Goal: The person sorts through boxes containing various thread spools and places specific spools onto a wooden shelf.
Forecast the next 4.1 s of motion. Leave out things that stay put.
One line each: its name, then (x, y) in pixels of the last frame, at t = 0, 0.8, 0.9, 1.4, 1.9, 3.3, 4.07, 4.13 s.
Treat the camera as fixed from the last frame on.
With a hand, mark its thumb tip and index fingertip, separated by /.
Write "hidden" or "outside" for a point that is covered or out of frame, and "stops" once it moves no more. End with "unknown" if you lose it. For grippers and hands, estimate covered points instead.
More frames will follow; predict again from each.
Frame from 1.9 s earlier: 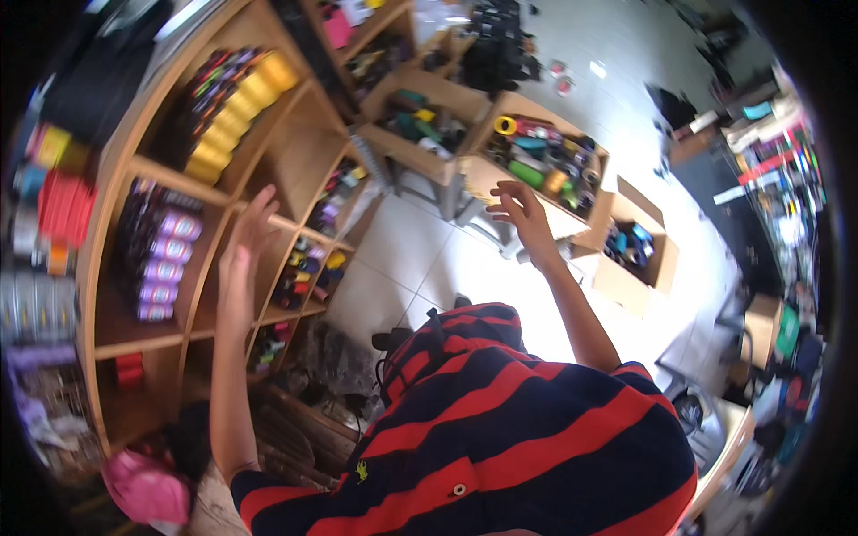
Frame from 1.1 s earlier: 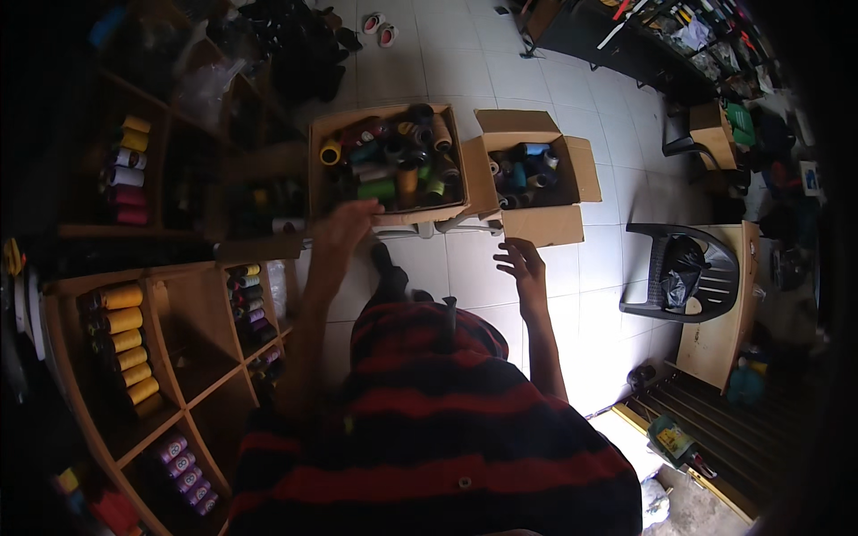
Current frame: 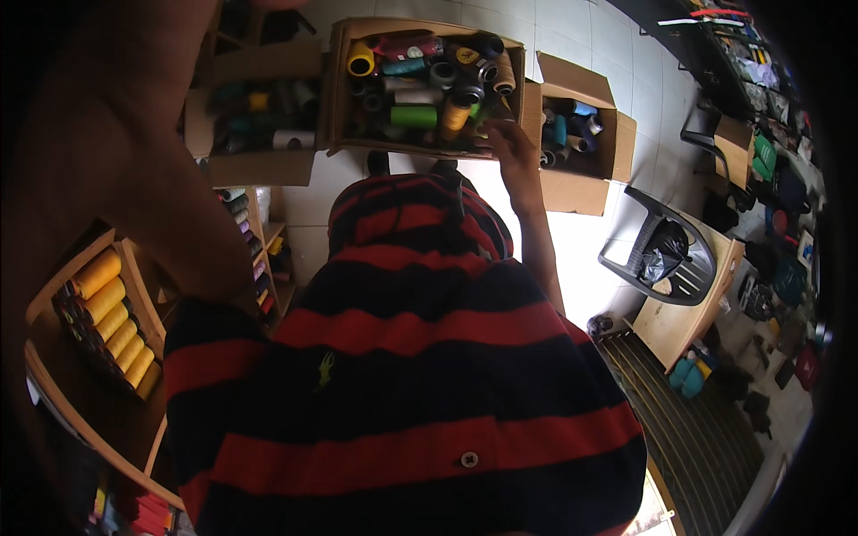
bright green thread spool: (414, 117) (414, 117) (414, 117) (414, 117) (412, 123) (446, 135) stops
orange-brown thread spool: (456, 115) (448, 107) (434, 108) (363, 118) (359, 109) stops
right hand: (491, 133)/(485, 124) (540, 153)/(539, 146) (528, 149)/(529, 139) (480, 137)/(474, 125) (428, 138)/(428, 114) (445, 140)/(469, 124) stops

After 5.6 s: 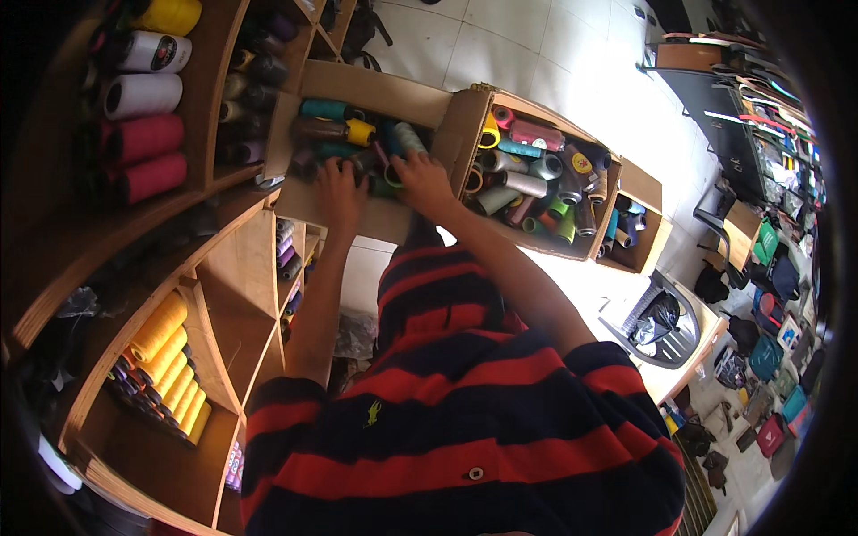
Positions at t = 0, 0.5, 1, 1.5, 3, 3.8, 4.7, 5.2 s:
red thread spool: hidden hidden hidden hidden hidden hidden (534, 230) (451, 366)
pale grey-green thread spool: (408, 139) (403, 138) (371, 145) stops
silvery white thread spool: (524, 184) (524, 184) (524, 184) (509, 181) (487, 174) (484, 173) (485, 182) (485, 182)
left hand: (364, 179)/(350, 166) (353, 180)/(345, 171) (347, 171)/(344, 165) (490, 182)/(498, 172) (485, 200)/(483, 168) (485, 200)/(481, 169) (491, 203)/(475, 187) (415, 306)/(401, 287)
right hand: (403, 189)/(395, 160) (403, 170)/(395, 151) (374, 183)/(373, 154) (515, 200)/(519, 180) (503, 189)/(504, 188) (490, 170)/(488, 169) (571, 225)/(563, 218) outside

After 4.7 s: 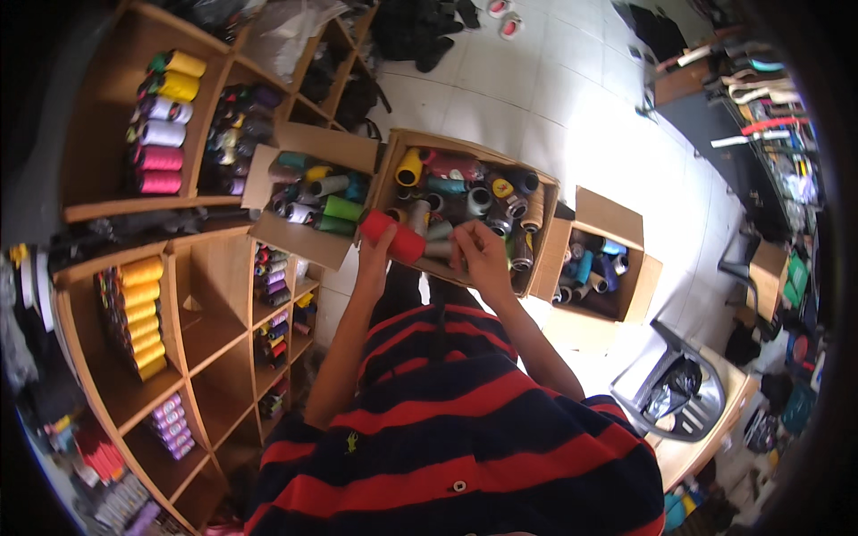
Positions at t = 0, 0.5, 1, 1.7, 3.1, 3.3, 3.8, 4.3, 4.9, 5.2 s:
red thread spool: (393, 236) (293, 339) (279, 453) (214, 529) (175, 466) (179, 470) (179, 470) (179, 470) hidden hidden
left hand: (391, 227)/(388, 217) (307, 304)/(308, 292) (289, 419)/(291, 409) (208, 485)/(211, 489) (241, 494)/(238, 485) (242, 492)/(238, 483) (231, 483)/(229, 478) (303, 405)/(303, 405) (442, 303)/(445, 301) (452, 238)/(459, 226)
right hand: (450, 236)/(447, 232) outside outside (222, 486)/(214, 484) (179, 434)/(166, 427) (182, 441)/(170, 431) (236, 442)/(234, 436) (384, 362)/(388, 362) (513, 376)/(511, 370) (516, 347)/(515, 343)

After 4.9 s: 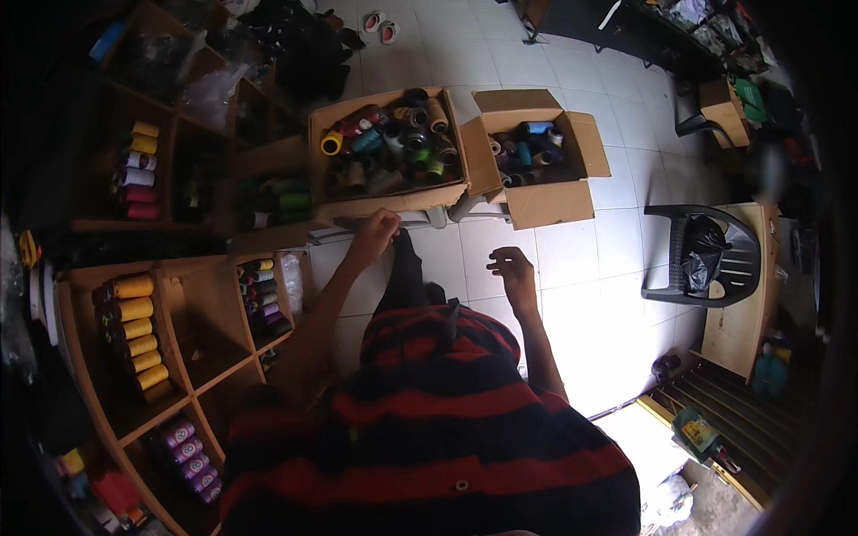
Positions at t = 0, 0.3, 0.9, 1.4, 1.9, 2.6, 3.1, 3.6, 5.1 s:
bright green thread spool: (294, 201) (294, 201) (294, 201) (294, 201) (294, 201) (294, 201) (294, 201) (294, 201) (265, 207)
pale lime thread spool: hidden hidden hidden hidden hidden (434, 197) (394, 171) (362, 191) (309, 381)
bright green thread spool: hidden hidden hidden (439, 176) (437, 173) (433, 169) (451, 162) (416, 178) (297, 362)
left hand: (394, 224)/(397, 222) (389, 185)/(391, 174) (381, 176)/(370, 170) (375, 174)/(368, 169) (388, 200)/(383, 183) (423, 206)/(421, 182) (401, 177)/(391, 184) (365, 195)/(370, 182) (300, 385)/(305, 362)
right hand: (498, 258)/(493, 255) (483, 228)/(480, 225) (430, 193)/(434, 186) (438, 194)/(433, 179) (431, 187)/(434, 174) (445, 169)/(438, 161) (468, 142)/(452, 148) (403, 140)/(394, 161) (277, 202)/(262, 186)

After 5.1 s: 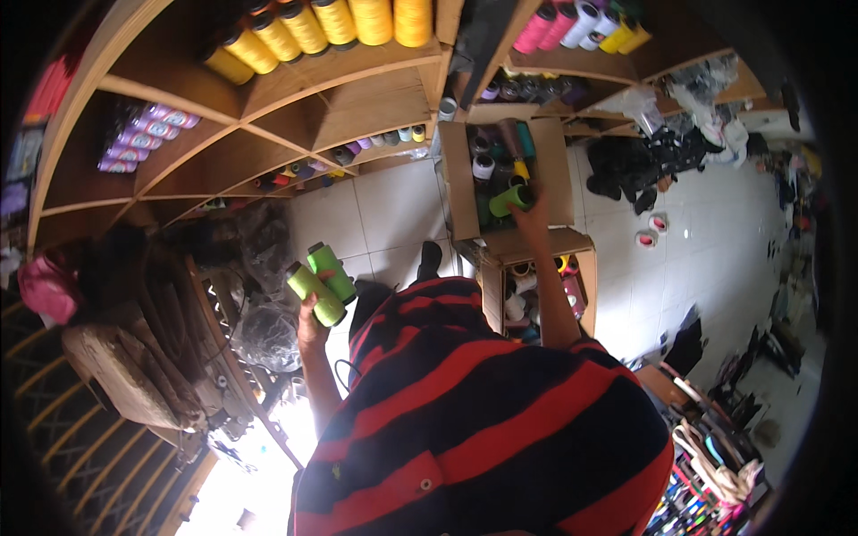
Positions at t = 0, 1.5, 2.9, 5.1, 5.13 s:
bright green thread spool: (509, 201) (84, 225) (77, 188) stops
pale lime thread spool: (315, 295) (63, 343) (55, 335) (78, 196) (81, 186)
bright green thread spool: (332, 273) (71, 288) (83, 266) (81, 181) (81, 181)
left hand: (311, 297)/(331, 272) (65, 336)/(70, 301) (67, 321)/(70, 293) (62, 303)/(71, 274) (62, 302)/(71, 273)
right hand: (510, 202)/(530, 182) (81, 235)/(87, 211) (64, 286)/(65, 264) (90, 193)/(87, 171) (92, 183)/(90, 162)

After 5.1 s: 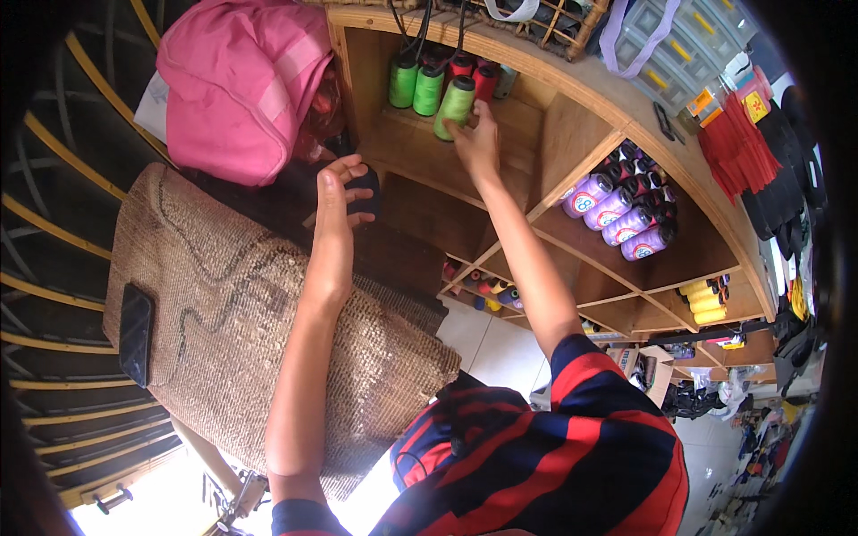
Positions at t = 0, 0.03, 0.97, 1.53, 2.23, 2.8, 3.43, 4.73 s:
left hand: (324, 169)/(359, 159) (325, 168)/(361, 159) (351, 174)/(388, 183) (351, 165)/(386, 174) (595, 365)/(604, 366) (637, 434)/(632, 434) (604, 413)/(606, 416) (643, 447)/(647, 442)
right hand: (443, 122)/(464, 102) (446, 117)/(467, 99) (441, 112)/(466, 98) (490, 205)/(499, 191) (635, 448)/(636, 440) (606, 521)/(606, 517) (621, 510)/(616, 507) (638, 450)/(635, 454)

